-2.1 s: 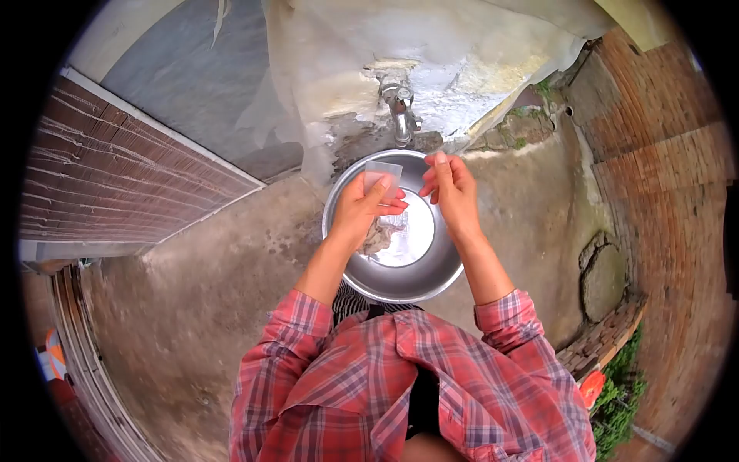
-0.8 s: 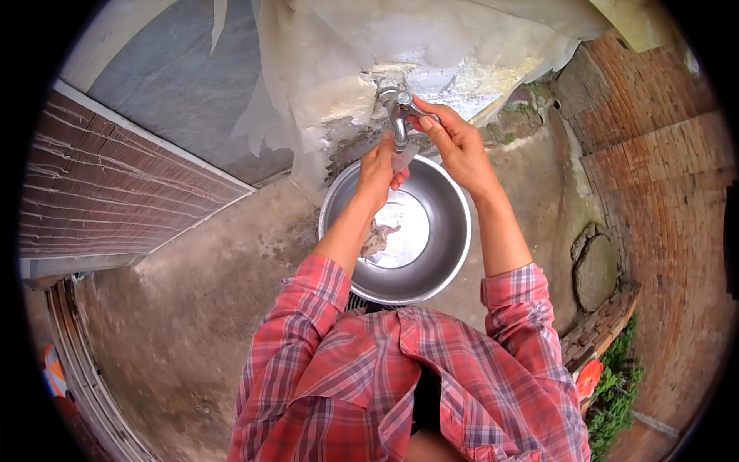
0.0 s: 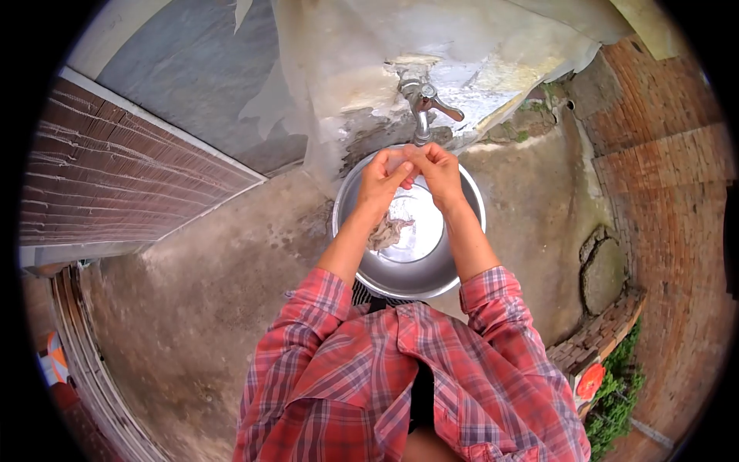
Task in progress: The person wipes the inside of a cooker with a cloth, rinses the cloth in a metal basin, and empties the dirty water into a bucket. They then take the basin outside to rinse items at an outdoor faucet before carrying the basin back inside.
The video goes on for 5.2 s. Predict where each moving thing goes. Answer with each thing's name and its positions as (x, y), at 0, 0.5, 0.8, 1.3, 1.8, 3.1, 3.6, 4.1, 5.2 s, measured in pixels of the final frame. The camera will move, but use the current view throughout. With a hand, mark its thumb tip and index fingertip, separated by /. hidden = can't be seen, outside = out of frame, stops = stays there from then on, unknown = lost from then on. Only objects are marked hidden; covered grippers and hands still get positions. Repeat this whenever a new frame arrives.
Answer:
small clear plastic container: (401, 161) (410, 168) (409, 168) (409, 171) (408, 161) (422, 179) (424, 178) (398, 193) (344, 239)
left hand: (409, 162)/(407, 155) (400, 146)/(409, 160) (399, 148)/(415, 166) (405, 153)/(409, 167) (404, 155)/(409, 152) (423, 182)/(420, 175) (407, 164)/(425, 176) (391, 197)/(384, 195) (344, 250)/(335, 237)
right hand: (410, 152)/(412, 158) (415, 166)/(415, 167) (414, 159)/(416, 170) (411, 168)/(411, 170) (450, 133)/(450, 134) (462, 166)/(461, 172) (448, 182)/(440, 176) (437, 231)/(441, 223) (453, 109)/(448, 85)

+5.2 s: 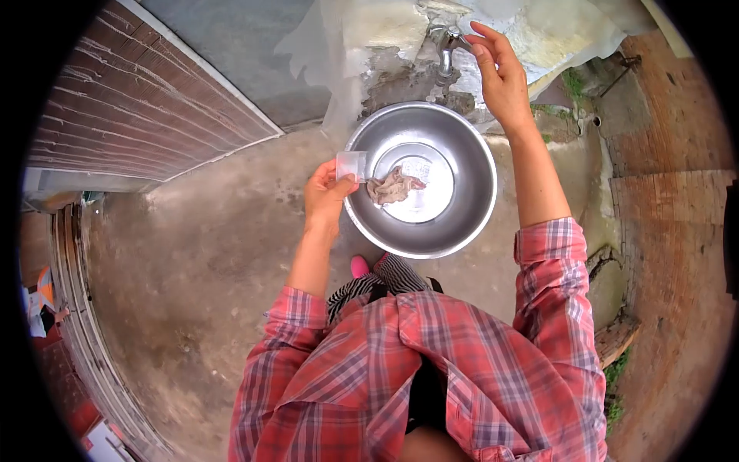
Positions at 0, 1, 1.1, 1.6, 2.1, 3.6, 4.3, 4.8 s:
small clear plastic container: (351, 166) (274, 424) (283, 430) (297, 450) (404, 393) (384, 180) (394, 139) (411, 136)
metal faucet lever handle: (464, 42) (479, 46) stops
left hand: (349, 177)/(343, 164) (283, 417)/(280, 414) (286, 429)/(284, 425) (290, 454)/(293, 447) (396, 400)/(398, 389) (379, 171)/(388, 173) (401, 139)/(389, 133) (419, 135)/(409, 125)
right hand: (480, 46)/(477, 28) (482, 107)/(485, 97) (468, 150)/(469, 139) (392, 345)/(395, 323) (474, 310)/(478, 294) (469, 150)/(465, 149) unknown

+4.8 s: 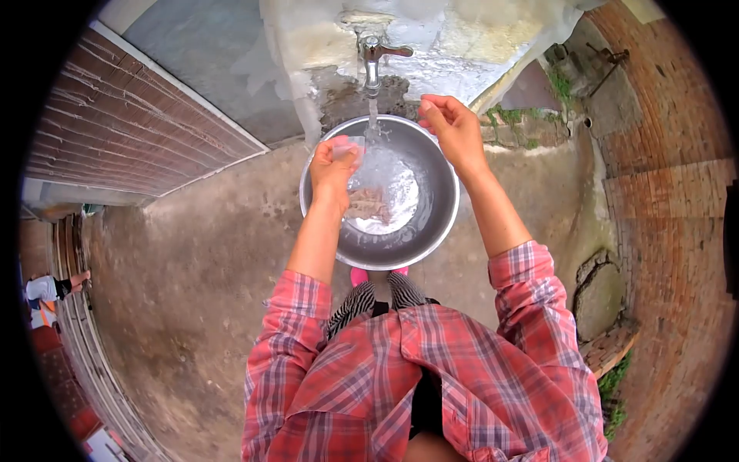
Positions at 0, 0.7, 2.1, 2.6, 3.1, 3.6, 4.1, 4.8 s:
small clear plastic container: (349, 151) (353, 130) (383, 115) (372, 112) (369, 125) (347, 185) hidden hidden
round metal basin: (380, 192) (380, 192) (380, 192) (380, 192) (380, 192) (379, 191) (378, 193) (316, 204)
metal faucet lever handle: (394, 51) (377, 61) (387, 54) (372, 58) (373, 51) stops
brown bamboo door curtain: (129, 125) (129, 125) (129, 125) (129, 125) (129, 125) (129, 125) (129, 125) (114, 123)
left hand: (356, 150)/(347, 141) (362, 129)/(358, 120) (379, 106)/(380, 98) (380, 106)/(378, 107) (383, 128)/(361, 137) (359, 184)/(343, 191) (345, 195)/(336, 187) (192, 89)/(189, 87)
right hand: (424, 105)/(423, 101) (386, 68)/(391, 71) (403, 58)/(402, 52) (375, 75)/(381, 68) (443, 103)/(429, 100) (434, 219)/(440, 221) (431, 232)/(428, 227) (340, 287)/(348, 273)

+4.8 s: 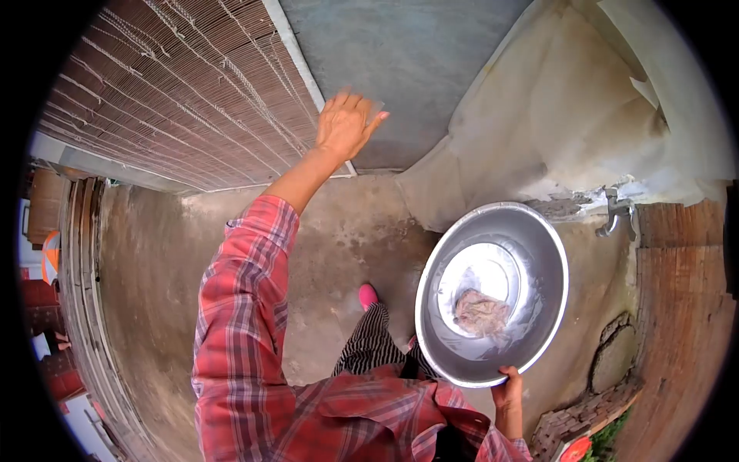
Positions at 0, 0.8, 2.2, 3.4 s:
small clear plastic container: hidden (251, 201) (190, 115) hidden
round metal basin: (492, 293) (372, 200) (262, 42) (356, 35)
brown bamboo door curtain: (185, 98) (117, 150) (152, 117) hidden
left hand: (385, 112)/(370, 103) (255, 207)/(242, 209) (186, 107)/(195, 115) (318, 44)/(324, 43)
right hand: (502, 370)/(500, 354) (429, 257)/(430, 244) (271, 56)/(274, 56) (332, 32)/(337, 36)

